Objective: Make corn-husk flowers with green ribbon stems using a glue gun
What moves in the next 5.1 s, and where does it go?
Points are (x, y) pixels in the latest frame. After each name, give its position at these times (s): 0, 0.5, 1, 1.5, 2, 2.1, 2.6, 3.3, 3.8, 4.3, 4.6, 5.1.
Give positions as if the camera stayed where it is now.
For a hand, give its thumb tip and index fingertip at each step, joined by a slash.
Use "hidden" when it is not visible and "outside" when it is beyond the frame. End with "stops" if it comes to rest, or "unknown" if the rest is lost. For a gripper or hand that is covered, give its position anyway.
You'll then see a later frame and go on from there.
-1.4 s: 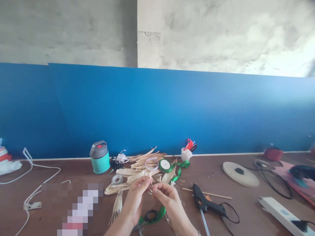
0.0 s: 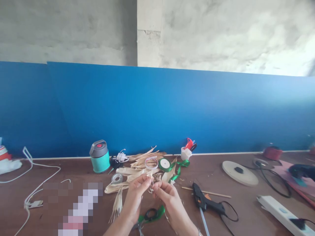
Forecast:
small corn-husk flower: (150, 177) (150, 179) (150, 178) (151, 180) (150, 179) (150, 178) (151, 178) (151, 179) (150, 179) (153, 180) (154, 181) (153, 183)
left hand: (153, 177)/(153, 184) (151, 178)/(153, 183) (150, 177)/(151, 185) (152, 181)/(151, 190) (150, 179)/(151, 183) (150, 180)/(152, 182) (151, 180)/(153, 183) (152, 181)/(154, 185) (151, 180)/(152, 185) (155, 183)/(156, 185) (156, 184)/(155, 189) (158, 185)/(154, 187)
right hand: (154, 184)/(154, 192) (153, 185)/(153, 193) (153, 186)/(153, 193) (155, 189)/(157, 196) (151, 187)/(153, 196) (153, 186)/(154, 196) (152, 185)/(154, 195) (153, 185)/(154, 195) (152, 188)/(150, 190) (158, 181)/(158, 184) (159, 179)/(159, 186) (154, 186)/(158, 189)

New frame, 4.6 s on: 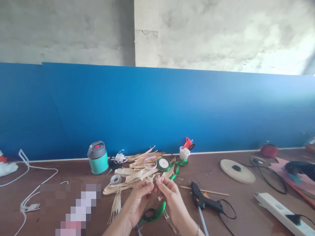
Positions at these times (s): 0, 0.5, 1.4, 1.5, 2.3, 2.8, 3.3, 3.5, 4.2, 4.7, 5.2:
left hand: (154, 184)/(154, 189) (157, 185)/(152, 187) (149, 179)/(151, 183) (149, 179)/(151, 184) (150, 180)/(151, 185) (150, 182)/(148, 187) (150, 180)/(147, 188) (150, 181)/(148, 188) (152, 180)/(151, 183) (152, 183)/(151, 191) (151, 180)/(151, 186)
right hand: (157, 179)/(157, 186) (153, 186)/(156, 189) (150, 187)/(153, 194) (150, 187)/(153, 194) (150, 187)/(153, 194) (152, 189)/(152, 193) (149, 187)/(151, 194) (149, 187)/(151, 194) (151, 184)/(150, 191) (151, 187)/(151, 194) (151, 188)/(149, 192)

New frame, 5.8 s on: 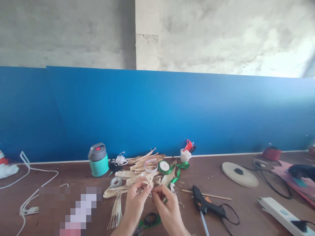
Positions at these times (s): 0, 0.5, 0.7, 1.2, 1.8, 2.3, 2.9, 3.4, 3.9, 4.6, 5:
small corn-husk flower: (149, 184) (150, 185) (150, 184) (151, 185) (142, 174) (142, 171) (146, 173) (149, 173) (150, 173) (148, 174) (143, 174)
left hand: (152, 184)/(152, 191) (153, 186)/(150, 195) (153, 185)/(151, 195) (152, 183)/(152, 186) (146, 177)/(145, 184) (144, 174)/(144, 183) (146, 176)/(148, 179) (150, 180)/(148, 189) (149, 180)/(148, 189) (146, 177)/(144, 177) (144, 176)/(144, 177)
right hand: (153, 192)/(152, 199) (151, 192)/(152, 200) (153, 193)/(152, 200) (153, 188)/(153, 194) (148, 197)/(149, 202) (159, 183)/(156, 187) (149, 178)/(146, 175) (149, 175)/(153, 178) (148, 175)/(152, 179) (144, 179)/(148, 184) (144, 186)/(143, 189)

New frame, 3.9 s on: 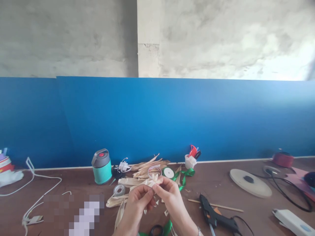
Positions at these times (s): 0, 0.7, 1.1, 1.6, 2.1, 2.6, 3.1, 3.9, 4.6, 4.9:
small corn-husk flower: (155, 181) (152, 182) (147, 182) (147, 182) (146, 183) (136, 176) (143, 181) stops
left hand: (154, 189)/(153, 199) (150, 185)/(149, 186) (148, 184)/(148, 185) (148, 185)/(149, 187) (148, 185)/(148, 189) (141, 179)/(139, 185) (147, 182)/(147, 191) (146, 182)/(148, 187) (147, 184)/(147, 194) (148, 183)/(150, 188)
right hand: (152, 183)/(157, 188) (148, 187)/(153, 193) (148, 195)/(147, 198) (148, 193)/(148, 198) (147, 193)/(148, 199) (150, 202)/(145, 205) (147, 194)/(144, 195) (147, 190)/(148, 195) (146, 192)/(147, 198) (145, 189)/(146, 196)

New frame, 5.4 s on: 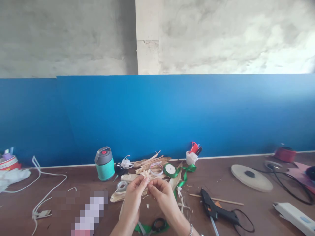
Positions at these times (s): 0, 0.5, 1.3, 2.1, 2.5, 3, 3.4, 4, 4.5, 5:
small corn-husk flower: (147, 176) (148, 178) (147, 176) (146, 175) (148, 175) (155, 180) (155, 178) (154, 178) (149, 176) (144, 172)
left hand: (149, 177)/(151, 180) (150, 180)/(151, 187) (147, 177)/(149, 178) (149, 178)/(149, 183) (149, 179)/(150, 182) (157, 186)/(156, 192) (155, 181)/(154, 185) (154, 182)/(154, 187) (151, 180)/(151, 184) (148, 175)/(147, 181)
right hand: (147, 183)/(148, 189) (149, 186)/(147, 192) (149, 180)/(149, 187) (150, 184)/(149, 184) (168, 171)/(168, 177) (155, 185)/(156, 184) (163, 183)/(160, 177) (190, 171)/(191, 180) (200, 181)/(201, 190) (170, 226)/(162, 217)

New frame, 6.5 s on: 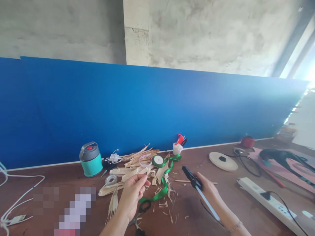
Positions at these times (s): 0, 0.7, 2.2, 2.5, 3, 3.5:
black hot glue gun: (193, 179) (167, 187) stops
right hand: (195, 186)/(191, 182) (166, 189)/(167, 193) stops

